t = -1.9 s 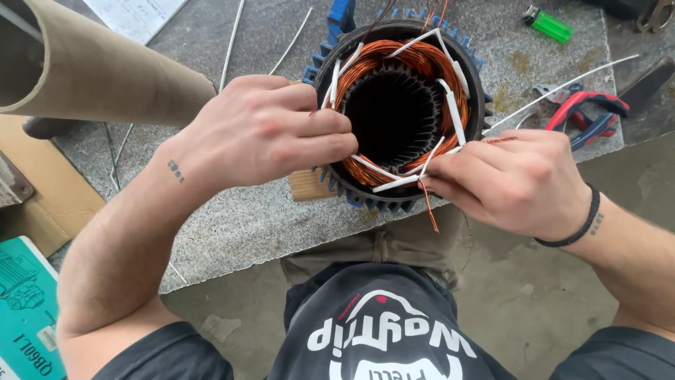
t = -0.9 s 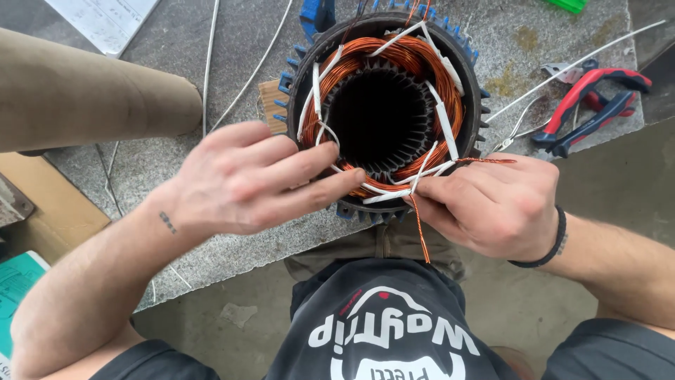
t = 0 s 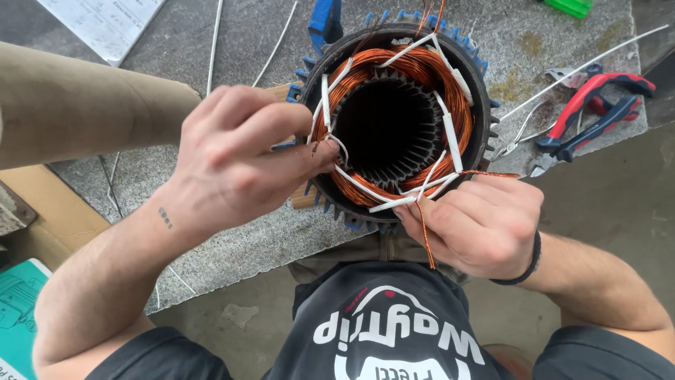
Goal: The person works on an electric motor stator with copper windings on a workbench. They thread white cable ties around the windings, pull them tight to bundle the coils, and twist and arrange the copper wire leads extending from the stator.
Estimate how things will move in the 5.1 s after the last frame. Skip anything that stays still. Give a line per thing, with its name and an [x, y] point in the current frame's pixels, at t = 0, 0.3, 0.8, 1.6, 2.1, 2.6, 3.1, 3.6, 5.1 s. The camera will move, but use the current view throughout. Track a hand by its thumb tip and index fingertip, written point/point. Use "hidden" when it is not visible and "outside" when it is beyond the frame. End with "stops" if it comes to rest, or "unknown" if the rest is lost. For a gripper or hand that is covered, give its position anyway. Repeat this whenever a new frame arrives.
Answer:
blue electric motor stator with copper windings: [393, 123] [389, 122] [388, 122] [393, 115] [390, 115] [391, 120] [390, 128] [412, 130] [411, 121]
left hand: [319, 159]/[333, 150] [324, 156]/[319, 143] [318, 183]/[345, 177] [309, 188]/[341, 171] [333, 209]/[336, 155] [336, 195]/[342, 153] [278, 100]/[318, 94] [335, 146]/[329, 130] [357, 168]/[342, 141]
right hand: [404, 204]/[426, 210] [401, 200]/[421, 203] [396, 201]/[406, 199] [411, 216]/[427, 190] [409, 222]/[413, 196] [407, 218]/[411, 197] [423, 219]/[427, 203] [433, 214]/[436, 206] [484, 228]/[482, 197]

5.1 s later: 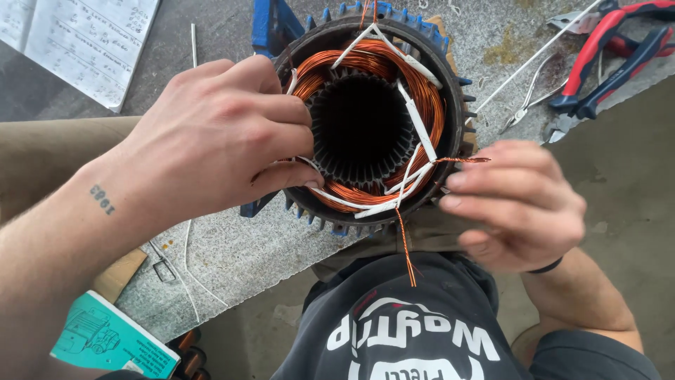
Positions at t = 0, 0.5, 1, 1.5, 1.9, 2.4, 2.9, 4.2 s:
blue electric motor stator with copper windings: [364, 121] [366, 134] [364, 131] [349, 135] [340, 146] [350, 147] [352, 145] [336, 150]
left hand: [312, 185]/[292, 157] [315, 191]/[303, 160] [314, 190]/[301, 161] [286, 234]/[309, 205] [340, 246]/[358, 208] [357, 240]/[363, 193] [364, 254]/[368, 195] [191, 154]/[196, 79]
right hand: [457, 236]/[453, 199] [433, 186]/[426, 147] [432, 179]/[427, 115] [455, 199]/[440, 171] [433, 204]/[405, 193] [430, 207]/[399, 202] [440, 211]/[412, 206] [350, 229]/[388, 173]

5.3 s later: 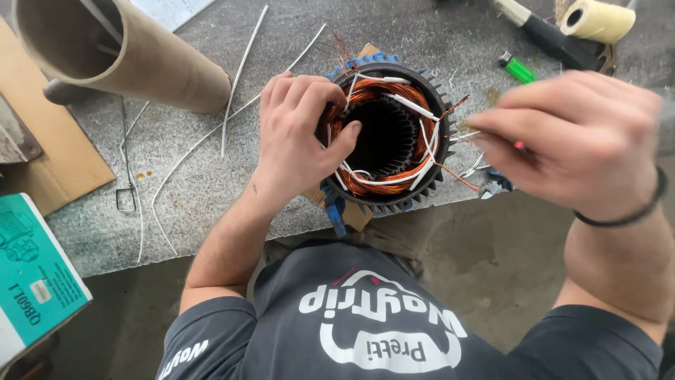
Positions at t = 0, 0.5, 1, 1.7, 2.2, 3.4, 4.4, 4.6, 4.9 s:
blue electric motor stator with copper windings: [384, 137] [385, 134] [391, 132] [396, 131] [395, 133] [403, 136] [402, 133] [403, 133] [408, 132]
left hand: [352, 125]/[339, 99] [349, 109]/[346, 92] [348, 112]/[350, 100] [349, 116]/[354, 97] [350, 113]/[359, 91] [376, 95]/[376, 84] [382, 86]/[381, 77] [384, 86]/[385, 76] [386, 84]/[387, 75]
right hand: [482, 130]/[486, 119] [378, 93]/[377, 80] [385, 94]/[382, 77] [378, 90]/[373, 79] [378, 97]/[382, 83] [414, 92]/[419, 83] [431, 88]/[427, 80] [425, 88]/[425, 82] [415, 89]/[420, 80]

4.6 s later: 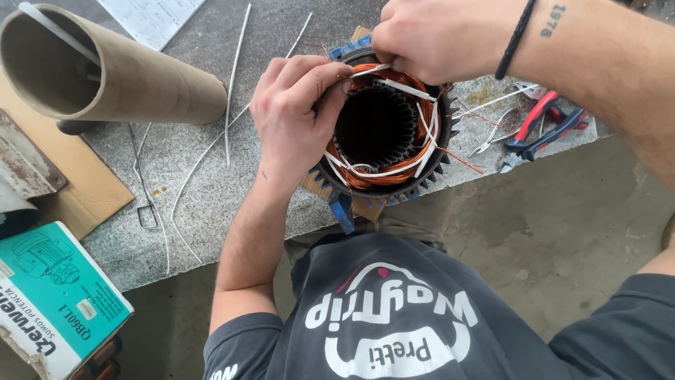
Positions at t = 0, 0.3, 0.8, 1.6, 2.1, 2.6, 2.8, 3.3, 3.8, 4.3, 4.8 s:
blue electric motor stator with copper windings: [380, 127] [383, 127] [388, 127] [389, 115] [383, 122] [390, 111] [390, 111] [397, 108] [400, 110] [396, 112] [391, 113]
left hand: [347, 80]/[346, 70] [349, 78]/[348, 68] [361, 73]/[358, 69] [362, 76]/[363, 59] [362, 71]/[361, 50] [362, 71]/[350, 44] [355, 73]/[341, 42] [353, 82]/[353, 66] [354, 92]/[366, 71] [343, 99]/[354, 72] [337, 100]/[350, 75]
right hand: [400, 70]/[400, 63] [385, 77]/[390, 65] [417, 76]/[407, 64] [397, 78]/[393, 62] [396, 81]/[401, 72] [385, 77]/[390, 61] [391, 73]/[397, 65] [385, 71]/[387, 57] [400, 66]/[397, 60] [413, 64]/[418, 61] [418, 73]/[407, 65]

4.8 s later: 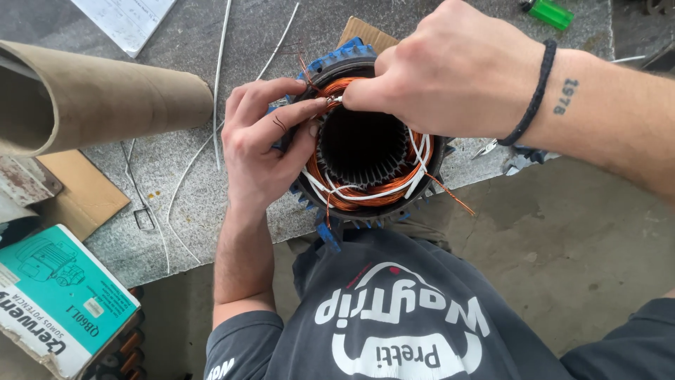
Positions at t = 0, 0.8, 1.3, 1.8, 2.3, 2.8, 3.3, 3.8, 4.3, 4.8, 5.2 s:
blue electric motor stator with copper windings: [367, 140] [355, 148] [351, 141] [349, 154] [354, 166] [378, 166] [379, 171] [337, 186] [326, 185] [332, 186] [336, 190]
left hand: [310, 125]/[320, 102] [306, 127]/[309, 98] [301, 128]/[306, 104] [296, 131]/[298, 115] [285, 188]/[276, 158] [311, 196]/[300, 181] [283, 214]/[276, 206] [287, 218]/[298, 217] [272, 214]/[281, 209] [284, 225]/[287, 216] [254, 213]/[255, 207]
right hand: [394, 97]/[382, 89] [347, 89]/[355, 79] [344, 92]/[338, 84] [326, 109]/[315, 96] [591, 175]/[591, 157] [458, 172]/[463, 166] [467, 186]/[468, 183] [351, 252]/[333, 236] [317, 228]/[318, 220] [298, 231]/[322, 230] [290, 239]/[292, 221]

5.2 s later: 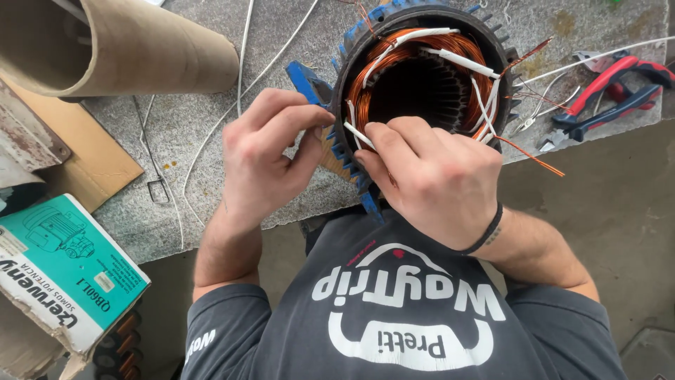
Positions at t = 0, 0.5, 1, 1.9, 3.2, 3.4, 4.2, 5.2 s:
blue electric motor stator with copper windings: [424, 97] [413, 92] [402, 96] [416, 88] [387, 92] [387, 92] [400, 109] [387, 119]
left hand: [318, 127]/[325, 116] [346, 142]/[339, 116] [342, 137]/[332, 121] [357, 146]/[370, 132] [319, 151]/[351, 139] [320, 153]/[352, 137] [365, 203]/[347, 166] [365, 221]/[347, 184]
right hand: [361, 154]/[370, 130] [372, 148]/[382, 141] [378, 156]/[388, 151] [385, 144]/[407, 149] [375, 163]/[374, 147] [378, 163]/[374, 145] [408, 170]/[383, 164] [435, 192]/[413, 190]

